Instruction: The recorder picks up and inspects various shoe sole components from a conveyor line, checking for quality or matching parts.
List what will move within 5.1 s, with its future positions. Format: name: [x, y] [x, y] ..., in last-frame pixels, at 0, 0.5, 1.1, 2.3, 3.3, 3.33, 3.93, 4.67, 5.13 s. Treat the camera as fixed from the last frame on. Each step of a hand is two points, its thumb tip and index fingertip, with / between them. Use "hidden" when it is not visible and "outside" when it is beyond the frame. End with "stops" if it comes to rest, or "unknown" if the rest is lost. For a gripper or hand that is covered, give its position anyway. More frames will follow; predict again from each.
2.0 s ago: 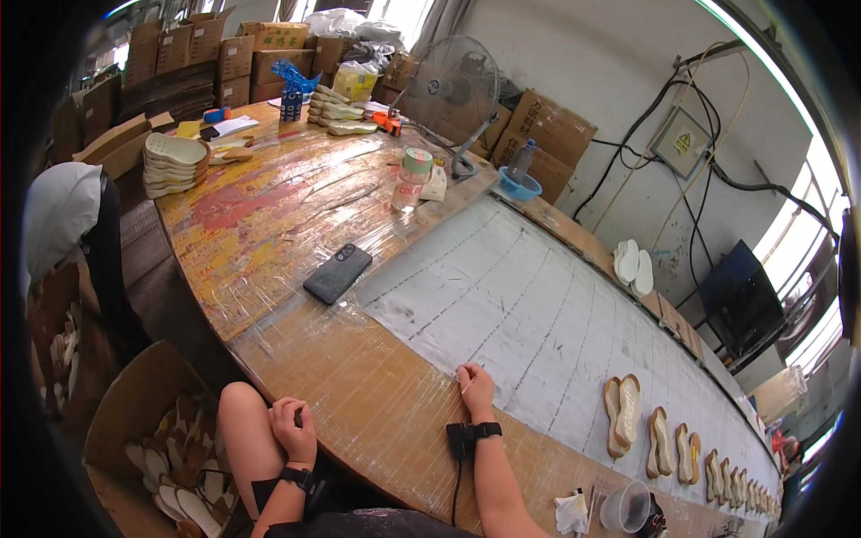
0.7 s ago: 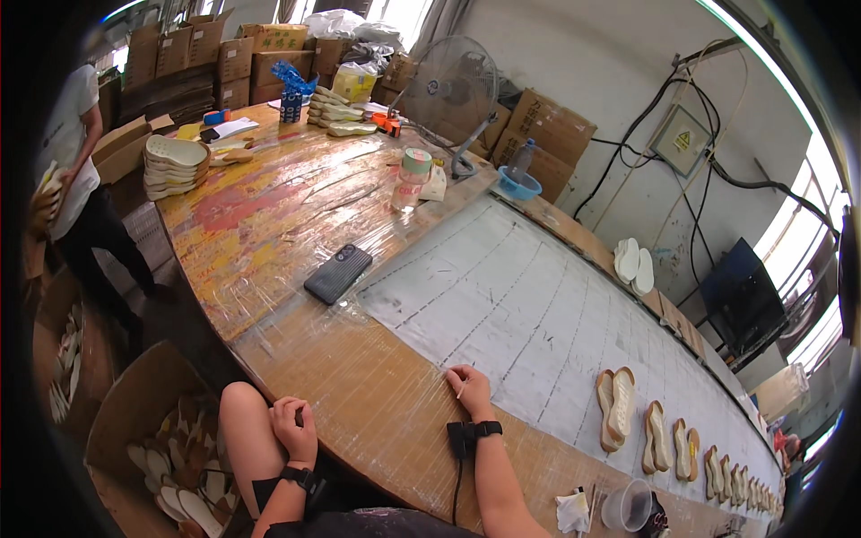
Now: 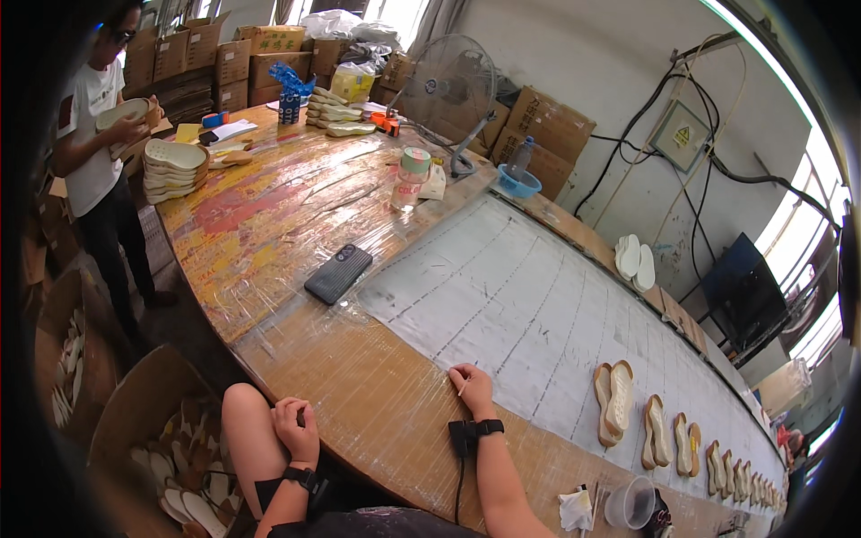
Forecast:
stacked pair of cream and tan soles: [613, 401] [613, 401] [613, 401] [606, 395] [507, 363] [501, 367] [435, 402] [378, 403] [363, 406]
stacked pair of cream and tan soles: [655, 430] [655, 430] [655, 430] [655, 430] [655, 430] [655, 430] [655, 430] [655, 430] [641, 415]
thin pen refill with blue tip: [464, 386] [464, 388] [462, 388] hidden hidden hidden [475, 456] hidden hidden
left hand: [308, 408]/[305, 408] [307, 409]/[304, 408] [307, 407]/[304, 406] [303, 408]/[300, 407] [416, 411]/[400, 368] [415, 402]/[402, 363] [380, 376]/[419, 368] [361, 396]/[355, 372] [335, 393]/[332, 382]
right hand: [451, 371]/[454, 370] [452, 370]/[454, 371] [455, 371]/[458, 372] [605, 415]/[608, 414] [509, 396]/[488, 362] [504, 396]/[483, 363] [425, 458]/[476, 395] [624, 395]/[626, 393] [647, 442]/[647, 454]

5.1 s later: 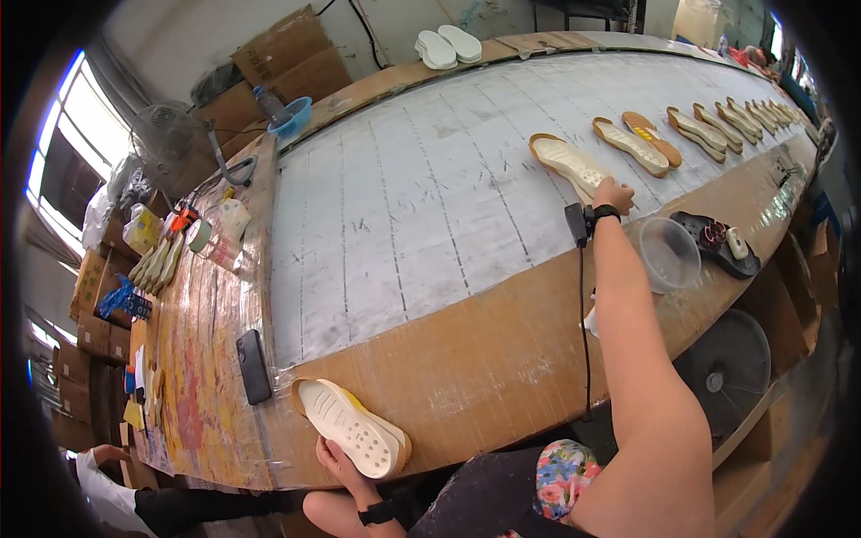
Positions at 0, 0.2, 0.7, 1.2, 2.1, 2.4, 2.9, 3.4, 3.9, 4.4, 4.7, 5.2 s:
stacked pair of cream and tan soles: [352, 426] [354, 428] [340, 431] [340, 431] [378, 402] [386, 395] [379, 418] [237, 323] [175, 322] stops
stacked pair of cream and tan soles: [570, 167] [562, 163] [394, 219] [280, 422] [313, 436] [336, 421] [337, 453] [225, 378] [203, 352] stops
thin pen refill with blue tip: hidden hidden hidden [351, 426] [407, 449] hidden hidden hidden hidden [410, 309] stops
left hand: [328, 442]/[325, 434] [330, 443]/[325, 434] [324, 436]/[295, 417] [269, 432]/[270, 398] [289, 458]/[299, 434] [303, 436]/[317, 421] [307, 471]/[322, 450] [289, 475]/[293, 456] [345, 441]/[344, 437] [343, 445]/[339, 443] [387, 493]/[381, 492] [430, 516]/[425, 511]
right hand: [611, 178]/[624, 187] [588, 177]/[602, 186] [457, 240]/[435, 242] [336, 444]/[303, 375] [374, 452]/[352, 426] [364, 411]/[359, 395] [346, 463]/[343, 453] [217, 374]/[216, 373] [286, 367]/[291, 365] [389, 303]/[386, 302] [389, 304]/[385, 305] [386, 308]/[383, 308]

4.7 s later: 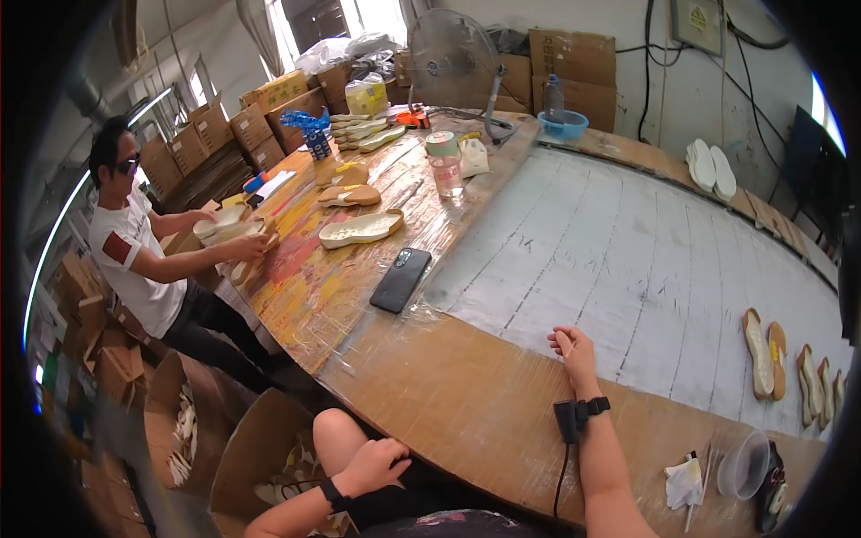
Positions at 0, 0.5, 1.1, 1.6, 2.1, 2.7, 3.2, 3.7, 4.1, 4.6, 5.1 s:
left hand: [408, 462]/[403, 457] [407, 505]/[406, 498] [412, 504]/[402, 491] [413, 500]/[394, 492] [454, 358]/[460, 360] [466, 370]/[465, 371] stops

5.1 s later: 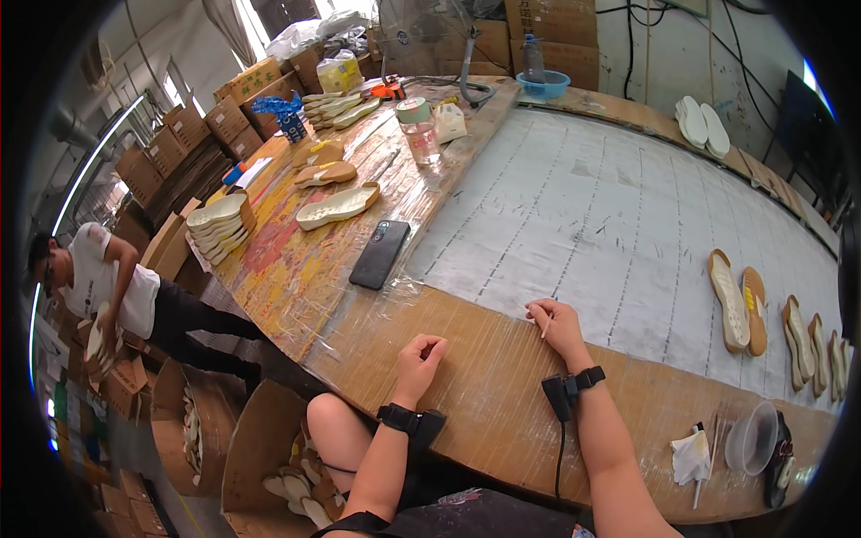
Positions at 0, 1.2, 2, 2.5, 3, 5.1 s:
thin pen refill with blue tip: [546, 325] [545, 329] [548, 332] [550, 333] [553, 332] [577, 328]
left hand: [443, 344]/[444, 345] [445, 347]/[444, 348] [448, 350]/[448, 351] [449, 352]/[449, 352] [451, 354]/[452, 354] [459, 361]/[459, 361]
right hand: [532, 307]/[529, 308] [536, 315]/[534, 307] [541, 318]/[536, 310] [542, 319]/[538, 312] [545, 319]/[541, 313] [580, 325]/[570, 303]

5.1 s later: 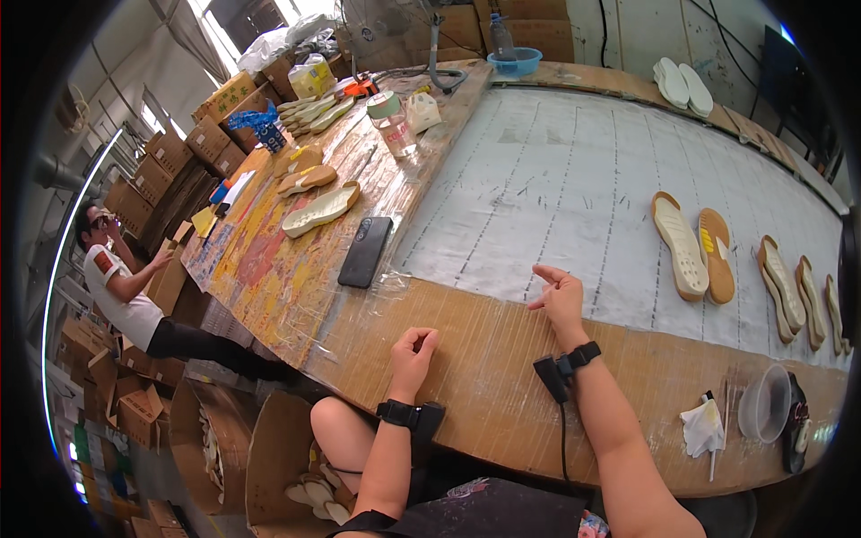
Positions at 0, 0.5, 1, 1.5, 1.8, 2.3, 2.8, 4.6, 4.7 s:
cream sole with tan tread: [679, 245] [679, 245] [679, 245] [679, 245] [679, 245] [679, 245] [660, 261] [453, 376] [454, 375]
cream sole with tan tread: [716, 254] [716, 254] [716, 254] [709, 246] [718, 250] [713, 230] [658, 228] [423, 387] [423, 387]
thin pen refill with blue tip: [546, 292] hidden hidden hidden hidden hidden hidden [549, 474] [548, 475]
left hand: [434, 334]/[435, 334] [430, 333]/[431, 334] [430, 327]/[432, 328] [425, 332]/[426, 335] [434, 330]/[434, 331] [428, 333]/[430, 335] [437, 329]/[439, 330] [413, 381]/[461, 349] [415, 383]/[463, 353]
right hand: [550, 289]/[537, 269] [541, 300]/[527, 295] [530, 272]/[530, 271] [680, 255]/[695, 253] [694, 262]/[717, 252] [718, 240]/[724, 237] [660, 254]/[666, 250] [513, 464]/[526, 417] [514, 465]/[527, 419]

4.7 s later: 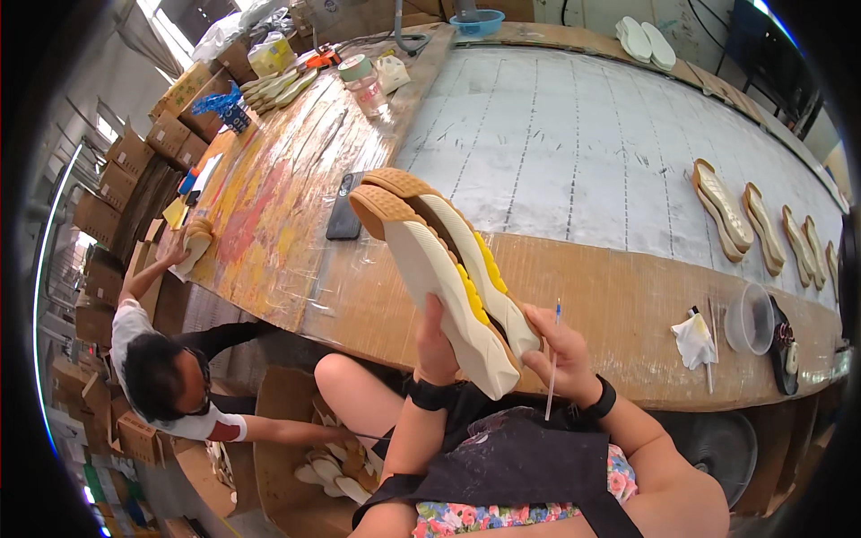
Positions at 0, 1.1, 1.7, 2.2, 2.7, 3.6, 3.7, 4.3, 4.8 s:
cream sole with tan tread: [464, 258] [499, 317] [499, 317] [499, 317] [499, 317] [499, 317] [499, 317] [499, 317] [483, 327]
cream sole with tan tread: [433, 288] [488, 317] [488, 317] [488, 317] [488, 317] [488, 317] [488, 317] [488, 317] [464, 329]
stacked pair of cream and tan soles: [722, 210] [706, 199] [593, 140] [444, 252] [445, 304] [472, 327] [471, 327] [450, 321] [426, 334]
thin pen refill with blue tip: [553, 360] hidden hidden [548, 308] [570, 363] [582, 325] [583, 326] [526, 329] hidden
left hand: [423, 292]/[459, 265] [413, 301]/[392, 284] [480, 277]/[472, 242] [391, 257]/[423, 225] [430, 301]/[455, 275] [457, 326]/[475, 305] [457, 327]/[475, 306] [437, 306]/[449, 295] [404, 311]/[433, 302]
right hand: [520, 359]/[525, 309] [735, 227]/[741, 244] [645, 195]/[634, 186] [491, 316]/[538, 216] [533, 377]/[520, 312] [540, 307]/[516, 288] [540, 308]/[516, 288] [505, 316]/[505, 287] [470, 315]/[478, 292]

